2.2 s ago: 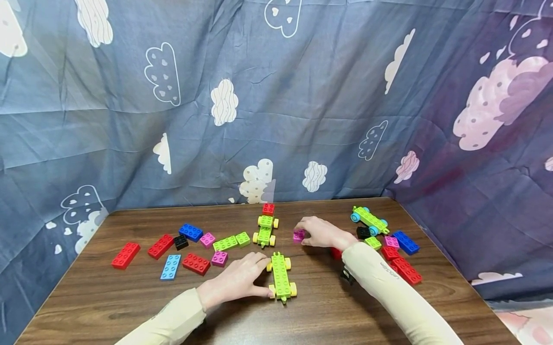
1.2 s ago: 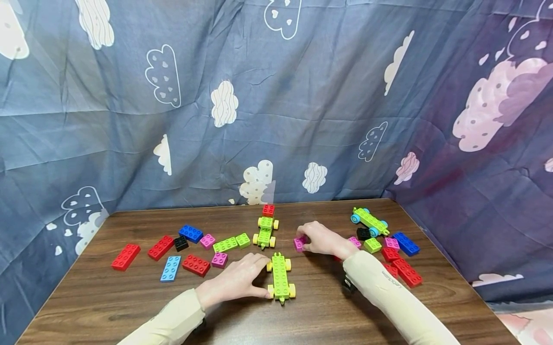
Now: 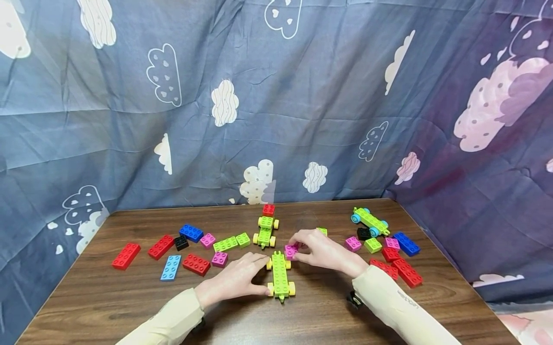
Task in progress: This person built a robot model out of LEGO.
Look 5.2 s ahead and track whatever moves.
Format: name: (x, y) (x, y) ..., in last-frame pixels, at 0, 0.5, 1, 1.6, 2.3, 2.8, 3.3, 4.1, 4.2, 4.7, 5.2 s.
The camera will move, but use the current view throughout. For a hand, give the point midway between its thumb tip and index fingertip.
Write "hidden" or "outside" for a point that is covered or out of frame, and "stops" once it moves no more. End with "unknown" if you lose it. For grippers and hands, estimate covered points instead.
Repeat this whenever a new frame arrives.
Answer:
small pink square brick: (291, 252) (287, 257) (285, 260) (282, 260) stops
right hand: (299, 252) (295, 257) (292, 260) (289, 261) (287, 262) (286, 262) (286, 264) (287, 264) (287, 264) (290, 260) (291, 262)

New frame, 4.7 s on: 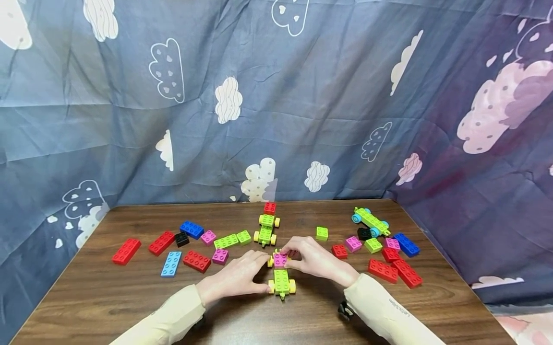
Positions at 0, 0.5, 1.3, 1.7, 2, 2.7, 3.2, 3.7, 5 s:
left hand: (279, 271) (279, 271) (280, 272) (273, 263) (256, 245) (242, 240) (242, 242) (242, 242) (251, 240)

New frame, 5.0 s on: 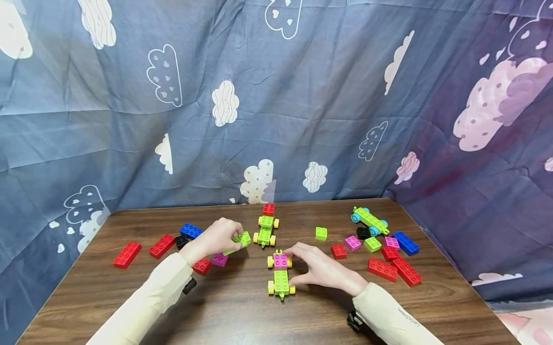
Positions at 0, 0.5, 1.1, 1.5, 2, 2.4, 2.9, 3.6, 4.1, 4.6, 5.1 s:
long lime green flat brick: (234, 245) (259, 260) (273, 261) (276, 261) (277, 260) (276, 259) (276, 258) (278, 258) stops
left hand: (249, 242) (274, 255) (288, 255) (289, 254) (290, 257) (287, 258) (291, 258) stops

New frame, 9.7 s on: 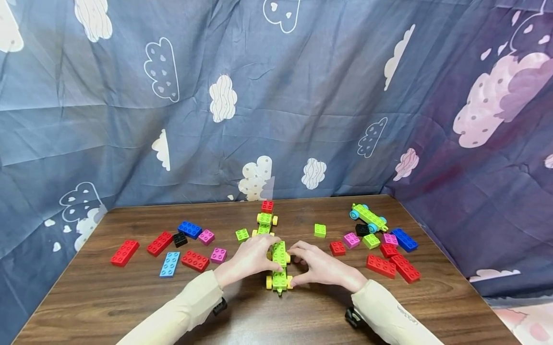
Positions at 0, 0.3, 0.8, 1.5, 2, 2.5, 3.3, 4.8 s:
right hand: (295, 270) (295, 270) (295, 269) (295, 269) (295, 268) (295, 269) (308, 261) (343, 254)

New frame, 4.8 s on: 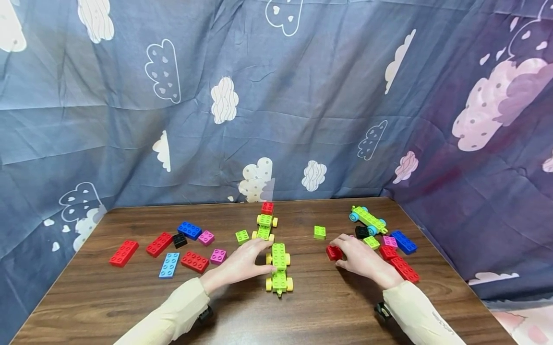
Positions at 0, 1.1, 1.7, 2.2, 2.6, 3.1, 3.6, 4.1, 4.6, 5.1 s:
small red square brick: (334, 252) (325, 254) (305, 243) (290, 240) (284, 242) (281, 243) stops
left hand: (282, 255) (277, 270) stops
right hand: (342, 255) (333, 253) (313, 243) (299, 241) (291, 243) (288, 246) stops

